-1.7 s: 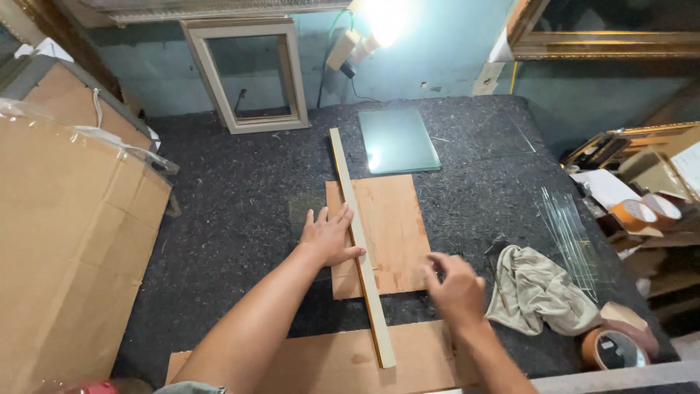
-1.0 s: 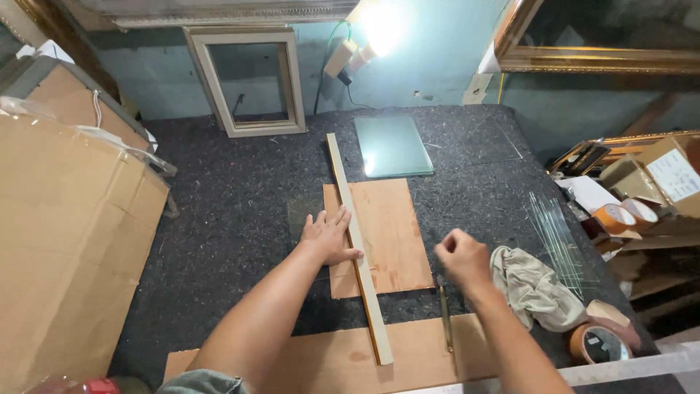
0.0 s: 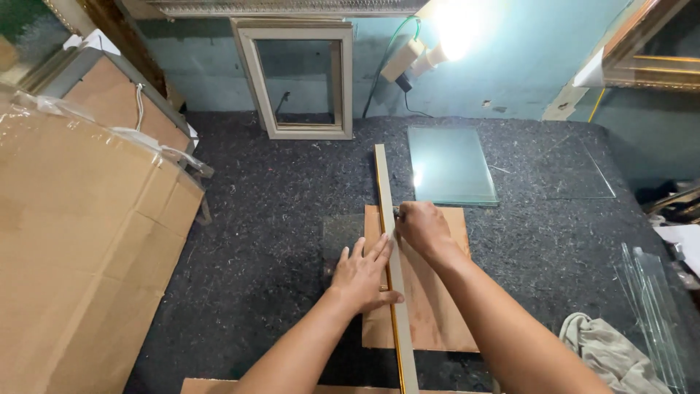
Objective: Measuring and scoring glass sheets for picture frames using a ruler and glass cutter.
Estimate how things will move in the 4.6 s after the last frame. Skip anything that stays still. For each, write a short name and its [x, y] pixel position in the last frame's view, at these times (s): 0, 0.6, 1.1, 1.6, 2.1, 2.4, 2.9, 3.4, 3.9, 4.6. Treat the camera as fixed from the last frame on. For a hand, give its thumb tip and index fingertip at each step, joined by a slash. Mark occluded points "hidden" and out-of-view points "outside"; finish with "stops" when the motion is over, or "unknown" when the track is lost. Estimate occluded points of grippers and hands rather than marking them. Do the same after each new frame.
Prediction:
long wooden straightedge: [394, 271] [396, 293] [396, 286] [397, 285] [397, 286] [393, 274] [395, 288] [396, 287] [392, 277] [393, 277]
brass-handled glass cutter: outside outside outside [458, 363] [420, 268] [406, 209] [436, 354] [426, 325] [406, 214] [403, 210]
small dark oil swab: [398, 214] [476, 336] [541, 349] stops
left hand: [404, 297]/[391, 240] [402, 307]/[390, 245] [404, 315]/[391, 248] [405, 313]/[391, 248] [400, 309]/[390, 247] [400, 311]/[388, 247] [405, 315]/[390, 245] [400, 310]/[390, 249] stops
right hand: [406, 221]/[406, 226] [480, 355]/[481, 357] outside [456, 355]/[446, 332] [421, 267]/[418, 273] [408, 207]/[410, 213] [436, 355]/[430, 347] [428, 328]/[421, 319] [411, 213]/[415, 218] [413, 209]/[418, 215]

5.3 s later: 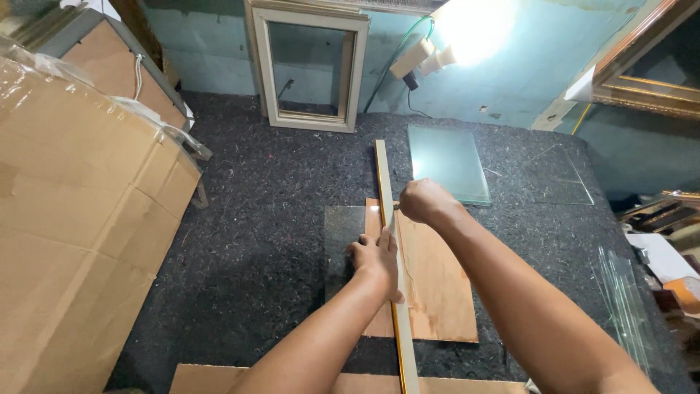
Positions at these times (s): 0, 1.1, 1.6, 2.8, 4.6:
long wooden straightedge: [396, 268] [399, 286] [457, 284] [362, 339] [333, 272]
brass-handled glass cutter: [407, 204] [426, 356] [515, 392] outside hidden
clear glass sheet: [365, 255] [369, 267] [375, 261] [419, 321] [531, 307]
left hand: [401, 301]/[392, 240] [359, 284]/[319, 260] [349, 290]/[350, 273] [352, 389]/[358, 364] [497, 322]/[491, 311]
right hand: [408, 203]/[411, 210] [398, 383]/[426, 373] outside outside [624, 347]/[600, 330]

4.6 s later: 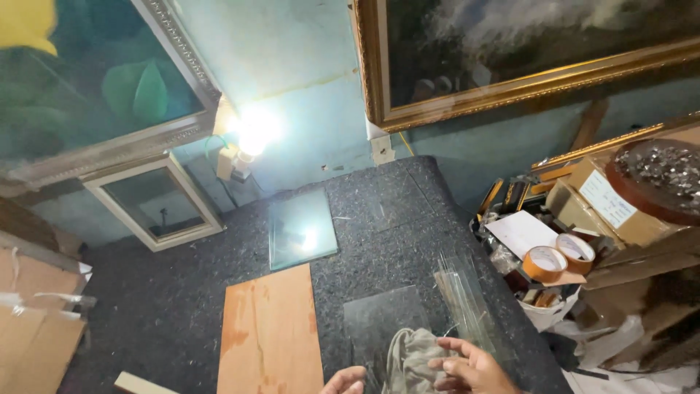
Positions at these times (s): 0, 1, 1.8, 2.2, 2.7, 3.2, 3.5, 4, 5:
clear glass sheet: [390, 341] [394, 200] [398, 203] [382, 211] [382, 213] [382, 213] [382, 213] hidden hidden
stack of greenish glass panes: [302, 228] [302, 228] [302, 228] [302, 228] [305, 232] [302, 232] [315, 221] [382, 215] [367, 217]
left hand: [354, 371]/[358, 359] [379, 217]/[369, 213] [378, 223]/[359, 212] [339, 235]/[325, 219] [281, 240]/[262, 245] [277, 247]/[270, 244] [292, 244]/[293, 237] [354, 236]/[355, 231] [346, 236]/[343, 229]
right hand: [445, 359]/[438, 345] [423, 201]/[420, 190] [417, 200]/[417, 194] [402, 209]/[405, 202] [337, 230]/[347, 215] [330, 242]/[330, 232] [349, 229]/[346, 216] [416, 218]/[414, 203] [396, 220]/[395, 212]

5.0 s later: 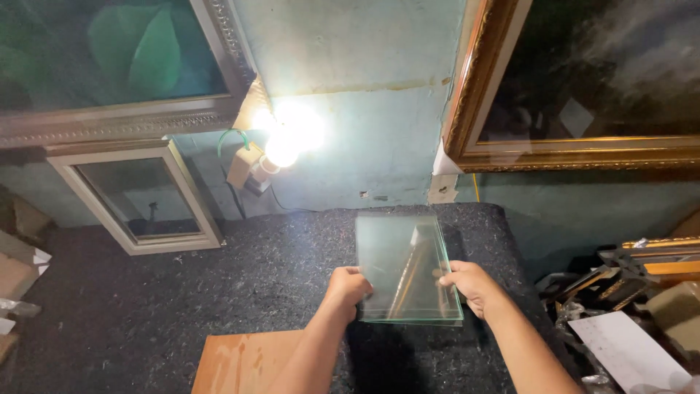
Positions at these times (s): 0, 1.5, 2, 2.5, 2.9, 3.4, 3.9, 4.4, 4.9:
stack of greenish glass panes: [406, 268] [365, 254] stops
bundle of narrow glass strips: hidden outside outside outside outside outside [491, 281] [477, 271] [479, 271]
left hand: [377, 294]/[373, 280] outside outside outside outside outside outside/[436, 377] outside/[435, 373] outside/[439, 375]
right hand: [442, 281]/[440, 267] outside outside outside outside outside [483, 288]/[509, 294] [482, 267]/[502, 262] [524, 277]/[506, 264]

